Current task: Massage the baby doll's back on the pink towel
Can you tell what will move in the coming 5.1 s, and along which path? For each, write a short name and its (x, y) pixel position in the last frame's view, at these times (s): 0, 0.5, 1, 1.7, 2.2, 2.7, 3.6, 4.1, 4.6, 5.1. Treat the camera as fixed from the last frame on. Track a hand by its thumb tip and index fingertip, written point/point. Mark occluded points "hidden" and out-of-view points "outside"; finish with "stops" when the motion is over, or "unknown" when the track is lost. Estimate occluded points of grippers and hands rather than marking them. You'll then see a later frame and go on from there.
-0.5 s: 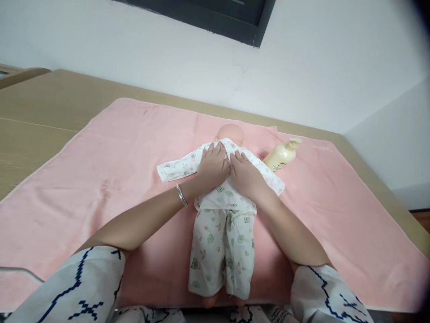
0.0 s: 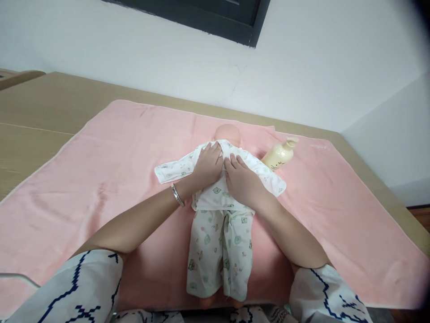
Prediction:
left hand: (220, 157)/(223, 148) (220, 156)/(224, 149) (217, 155)/(221, 144) (246, 173)/(243, 163) (268, 115)/(272, 124) (242, 130)/(260, 137) unknown
right hand: (229, 172)/(226, 157) (234, 165)/(228, 158) (227, 158)/(228, 140) (300, 143)/(291, 120) (295, 148)/(282, 140) (287, 144)/(281, 140) (242, 218)/(237, 154) (261, 176)/(252, 138) (267, 165)/(224, 152) (266, 155)/(239, 141)

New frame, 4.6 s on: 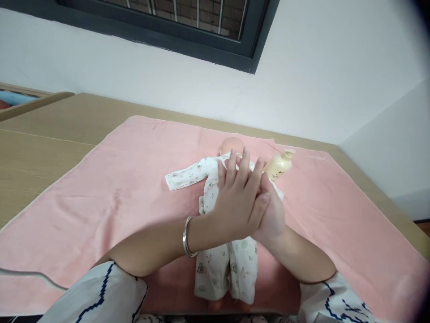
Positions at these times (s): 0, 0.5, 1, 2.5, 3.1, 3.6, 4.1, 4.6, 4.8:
left hand: (273, 192)/(269, 156) (234, 164)/(237, 146) (218, 165)/(223, 156) (220, 169)/(227, 160) (231, 168)/(233, 159) (232, 168)/(231, 160) (232, 170)/(232, 162) (229, 165)/(230, 159) (230, 166)/(229, 159)
right hand: (267, 170)/(231, 161) (266, 163)/(243, 151) (224, 172)/(226, 160) (229, 168)/(232, 157) (236, 164)/(237, 158) (237, 168)/(234, 164) (238, 167)/(235, 168) (237, 168)/(235, 167) (237, 164)/(240, 157)

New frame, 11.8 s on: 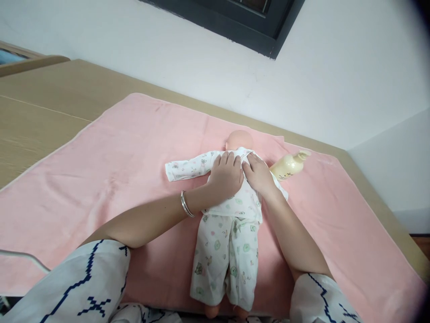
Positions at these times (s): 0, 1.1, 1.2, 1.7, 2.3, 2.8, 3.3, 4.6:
left hand: (241, 169)/(239, 157) (234, 163)/(234, 162) stops

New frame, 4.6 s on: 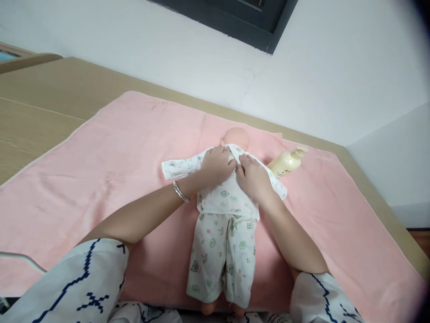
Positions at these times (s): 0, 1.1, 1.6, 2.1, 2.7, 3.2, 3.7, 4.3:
left hand: (230, 160)/(229, 159) (231, 159)/(230, 155) (231, 160)/(230, 155) (233, 160)/(234, 156) (234, 161)/(233, 158) (237, 165)/(237, 160) (233, 160)/(233, 154) (233, 160)/(232, 160)
right hand: (238, 165)/(234, 159) (239, 160)/(241, 150) stops

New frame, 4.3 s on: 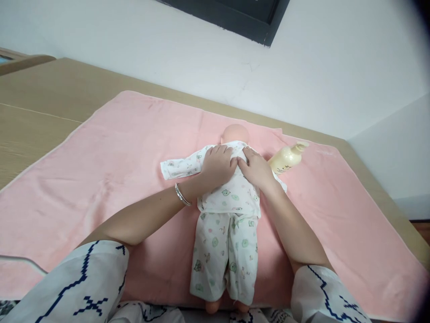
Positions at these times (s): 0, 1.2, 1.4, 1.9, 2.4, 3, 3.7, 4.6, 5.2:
left hand: (233, 157)/(232, 157) (234, 161)/(234, 157) (230, 158)/(229, 159) (232, 160)/(231, 158) (235, 161)/(233, 155) (230, 158)/(231, 153) (225, 152)/(229, 142) (241, 174)/(241, 158) (282, 127)/(288, 131)
right hand: (239, 157)/(238, 152) (240, 156)/(238, 153) (238, 160)/(238, 154) (239, 160)/(237, 153) (240, 158)/(236, 148) (237, 164)/(237, 152) (236, 160)/(234, 144) (293, 170)/(290, 143) (308, 159)/(297, 138)

